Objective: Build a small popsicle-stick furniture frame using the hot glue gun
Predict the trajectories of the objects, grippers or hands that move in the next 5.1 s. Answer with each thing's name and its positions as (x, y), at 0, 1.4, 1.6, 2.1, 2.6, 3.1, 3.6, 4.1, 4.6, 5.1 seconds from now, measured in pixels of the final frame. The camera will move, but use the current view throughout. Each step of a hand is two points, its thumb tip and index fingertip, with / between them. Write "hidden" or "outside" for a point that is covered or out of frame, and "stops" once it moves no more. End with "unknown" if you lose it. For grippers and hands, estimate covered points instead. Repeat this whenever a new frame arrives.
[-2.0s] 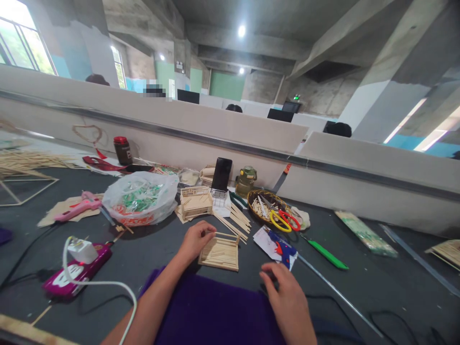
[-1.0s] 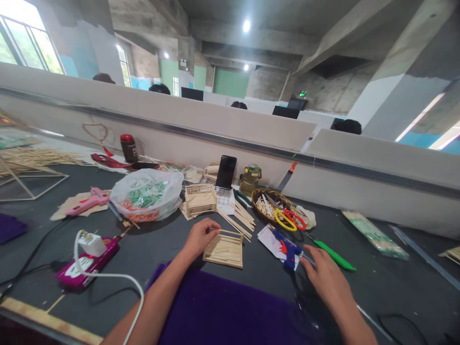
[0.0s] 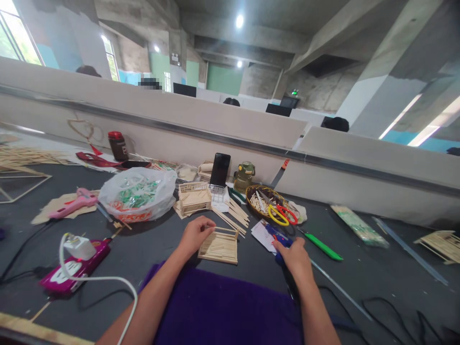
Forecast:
blue hot glue gun: (282, 240) (283, 234) (273, 236) (269, 239) (269, 239) (270, 239) (270, 239) (274, 239) stops
left hand: (213, 228)/(215, 228) (212, 229)/(214, 229) (211, 228)/(214, 228) (211, 225)/(214, 225) (212, 225)/(214, 225) (212, 225)/(215, 224) (212, 224)/(215, 225) (212, 223)/(215, 228) (219, 226)/(221, 233) (224, 232)/(226, 240)
right hand: (277, 239)/(296, 240) (270, 243)/(270, 238) (262, 245)/(262, 244) (260, 248)/(259, 249) (259, 249)/(260, 249) (260, 249)/(260, 250) (260, 248)/(261, 250) (261, 247)/(259, 249) (263, 247)/(261, 248) (262, 245)/(259, 243)

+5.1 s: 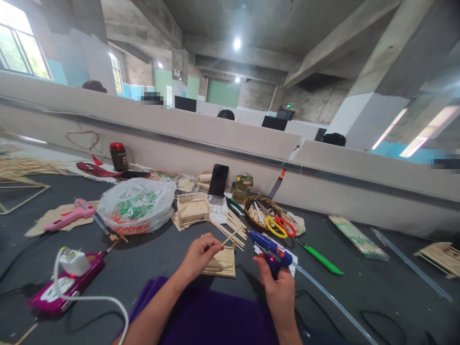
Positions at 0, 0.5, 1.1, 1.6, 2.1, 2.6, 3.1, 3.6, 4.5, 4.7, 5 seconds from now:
blue hot glue gun: (273, 252) (272, 252) (262, 258) (250, 261) (249, 262) (250, 263) (251, 263) (251, 263) (253, 261) (269, 255) (293, 261)
thin wooden stick: (228, 239) (227, 239) (208, 229) stops
left hand: (223, 245)/(224, 253) (224, 247)/(223, 253) (215, 236)/(216, 237) (211, 235)/(211, 240) (212, 235)/(206, 244) (211, 234)/(205, 244) (212, 236)/(206, 246) (212, 235)/(205, 244) (212, 237)/(215, 238) (210, 234)/(212, 237) (210, 237)/(211, 241)
right hand: (260, 259)/(258, 257) (260, 259)/(259, 256) (252, 267)/(251, 264) (242, 272)/(243, 268) (242, 272)/(243, 267) (243, 274)/(244, 267) (243, 273)/(244, 268) (244, 273)/(245, 268) (245, 273)/(245, 270) (261, 266)/(262, 266) (289, 267)/(291, 272)

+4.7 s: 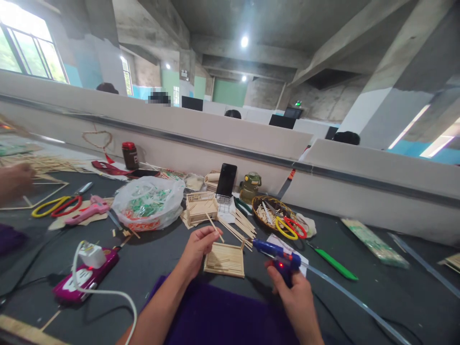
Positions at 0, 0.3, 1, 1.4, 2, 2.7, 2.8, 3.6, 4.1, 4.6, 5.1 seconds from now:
blue hot glue gun: (280, 256) (306, 263) (299, 264) stops
thin wooden stick: (216, 228) (217, 228) (233, 246) (230, 244) (227, 240) stops
left hand: (220, 233)/(221, 236) (219, 236)/(220, 239) (223, 245)/(222, 250) (200, 227)/(202, 218) (210, 244)/(214, 235) (210, 245)/(213, 242) (210, 245)/(213, 242) unknown
right hand: (272, 267)/(272, 267) (301, 269)/(302, 274) (226, 245)/(227, 245) (229, 240)/(230, 246) (228, 233)/(227, 244) stops

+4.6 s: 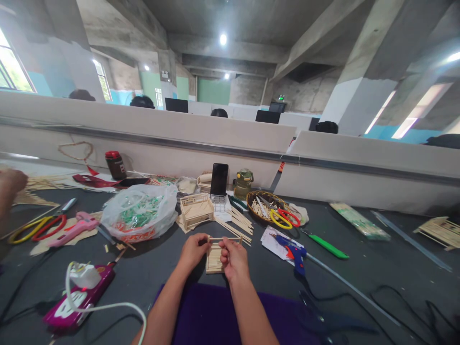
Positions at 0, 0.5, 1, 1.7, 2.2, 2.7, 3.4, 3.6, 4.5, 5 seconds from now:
right hand: (223, 233)/(225, 241) (223, 234)/(225, 240) (239, 240)/(240, 244) (238, 240)/(238, 237) stops

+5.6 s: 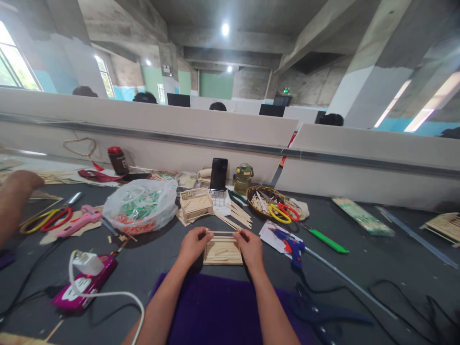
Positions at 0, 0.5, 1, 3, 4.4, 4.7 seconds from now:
thin wooden stick: (223, 232) (223, 232) (220, 231) (220, 231) (230, 242) (227, 245)
wooden stick furniture frame: (223, 251) (223, 251) (223, 250) (221, 246) (229, 232) (227, 235)
left hand: (213, 235)/(212, 237) (210, 237)/(209, 235) (206, 242)/(204, 245) (196, 224)/(199, 226) (206, 229)/(207, 226) (205, 229)/(206, 226)
right hand: (235, 233)/(234, 231) (238, 236)/(239, 229) (241, 243)/(236, 247) (245, 235)/(247, 244) (249, 232)/(252, 226) (249, 233)/(251, 227)

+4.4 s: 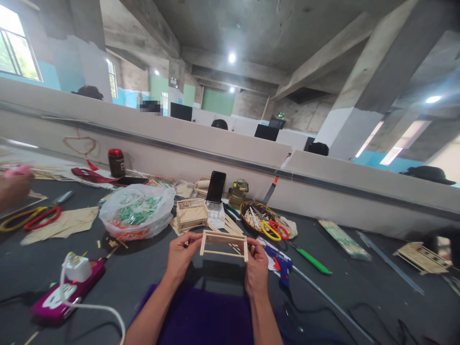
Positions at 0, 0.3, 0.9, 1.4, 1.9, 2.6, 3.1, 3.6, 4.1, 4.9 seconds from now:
thin wooden stick: (224, 254) (222, 257) (220, 260) (210, 265) (208, 269) (211, 261) (214, 241) stops
wooden stick furniture frame: (224, 244) (223, 246) (222, 246) (213, 251) (211, 256) (213, 250) (212, 259) stops
left hand: (203, 240)/(203, 236) (202, 239)/(203, 236) (200, 241)/(202, 236) (195, 243)/(199, 240) (194, 241)/(192, 248) (196, 236)/(195, 247) (193, 238)/(195, 247) (194, 255)/(195, 258) (188, 237)/(190, 240) (190, 243)/(191, 243)
right hand: (243, 245)/(246, 240) (243, 247)/(245, 241) (243, 247)/(245, 243) (238, 254)/(233, 251) (236, 251)/(232, 252) (233, 251)/(231, 244) (229, 254)/(227, 264) (229, 263)/(231, 267) (243, 255)/(240, 252) (239, 261)/(237, 263)

